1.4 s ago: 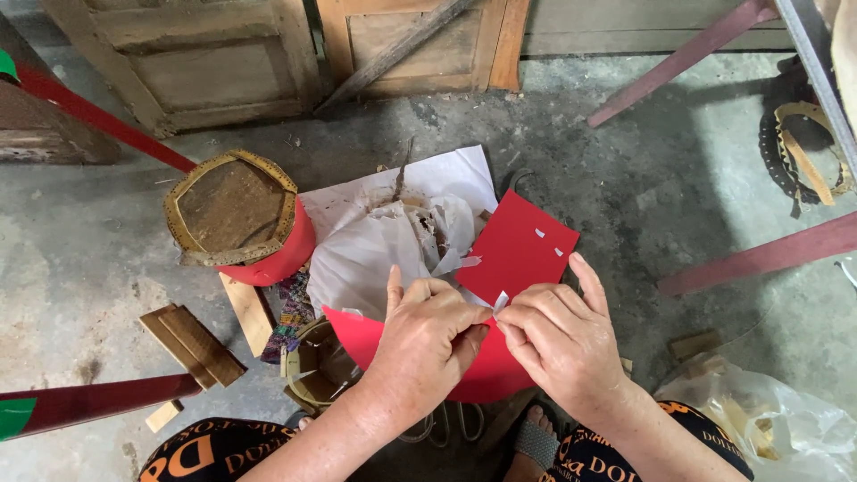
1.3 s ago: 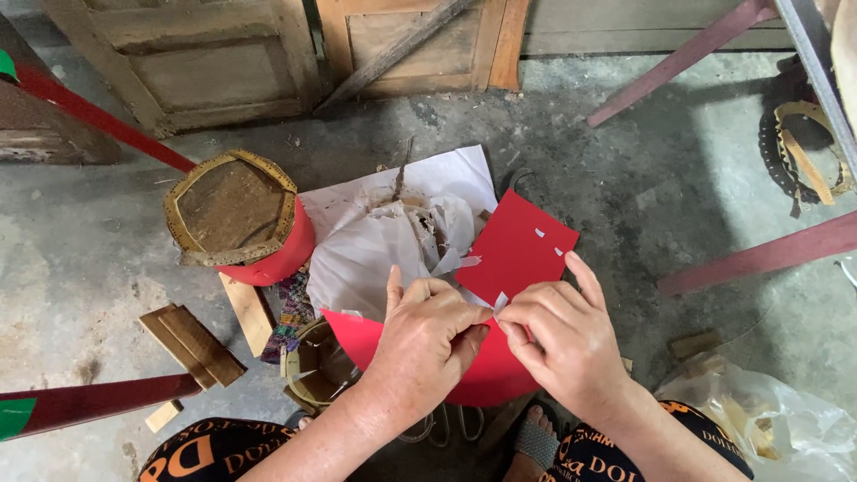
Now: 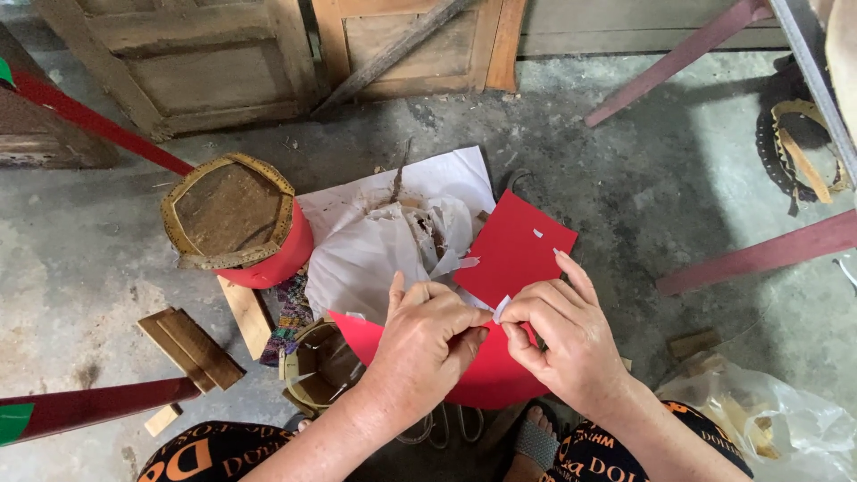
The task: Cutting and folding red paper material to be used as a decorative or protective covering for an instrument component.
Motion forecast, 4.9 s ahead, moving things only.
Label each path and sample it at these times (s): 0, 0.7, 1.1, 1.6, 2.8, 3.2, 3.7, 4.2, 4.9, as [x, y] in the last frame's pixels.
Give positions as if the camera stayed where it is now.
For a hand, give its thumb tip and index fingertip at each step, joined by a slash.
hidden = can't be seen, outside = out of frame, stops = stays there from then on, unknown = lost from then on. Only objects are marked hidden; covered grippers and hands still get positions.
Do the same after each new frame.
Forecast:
long red paper sheet: [475, 370] [474, 368] [474, 366] [480, 373] [478, 357] [443, 325] [458, 349] [442, 332] [442, 332]
left hand: [480, 331]/[494, 322] [479, 333]/[493, 325] [481, 334]/[494, 325] [483, 334]/[499, 325] [477, 327]/[493, 322] [476, 316]/[497, 309] [482, 327]/[498, 317] [487, 324]/[497, 312] [493, 319]/[503, 310]

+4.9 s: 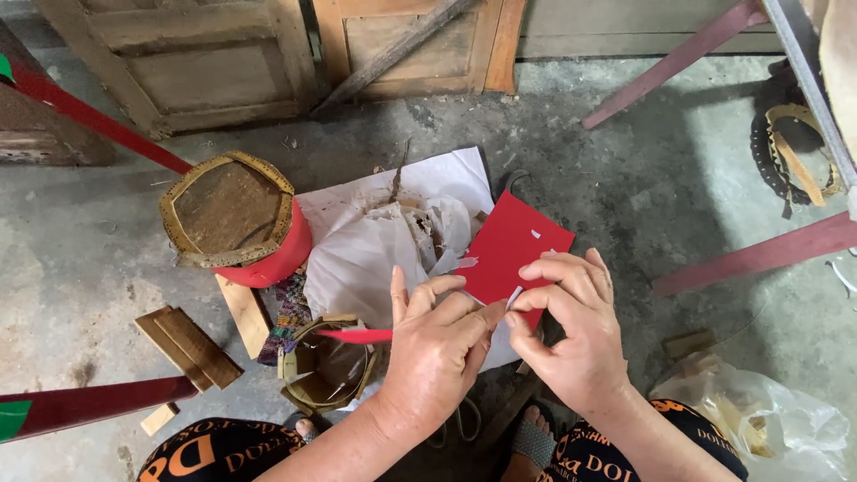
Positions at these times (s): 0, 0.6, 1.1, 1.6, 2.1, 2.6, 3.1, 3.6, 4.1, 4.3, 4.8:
long red paper sheet: [442, 331] [443, 335] [455, 337] [453, 335] [445, 330] [451, 340] [461, 335] [460, 305] [462, 315] [464, 314] [389, 256]
small white tape backing strip: [513, 297] [506, 292] [513, 303] [510, 299] [503, 293] [509, 298] [525, 293] [559, 255] hidden hidden hidden
left hand: [493, 318]/[503, 309] [487, 316]/[498, 306] [483, 320]/[499, 317] [489, 316]/[494, 309] [489, 311]/[491, 314] [496, 318]/[503, 315] [490, 318]/[500, 315] [453, 300]/[460, 283] [479, 310]/[480, 305] [470, 309]/[477, 309] [366, 244]/[370, 241]
right hand: [515, 310]/[521, 317] [519, 299]/[513, 302] [536, 294]/[524, 291] [516, 304]/[517, 307] [507, 298]/[508, 312] [521, 309]/[521, 321] [545, 293]/[539, 298] [562, 259]/[560, 266] [502, 303]/[504, 309] [499, 307]/[508, 313] [573, 227]/[586, 218]

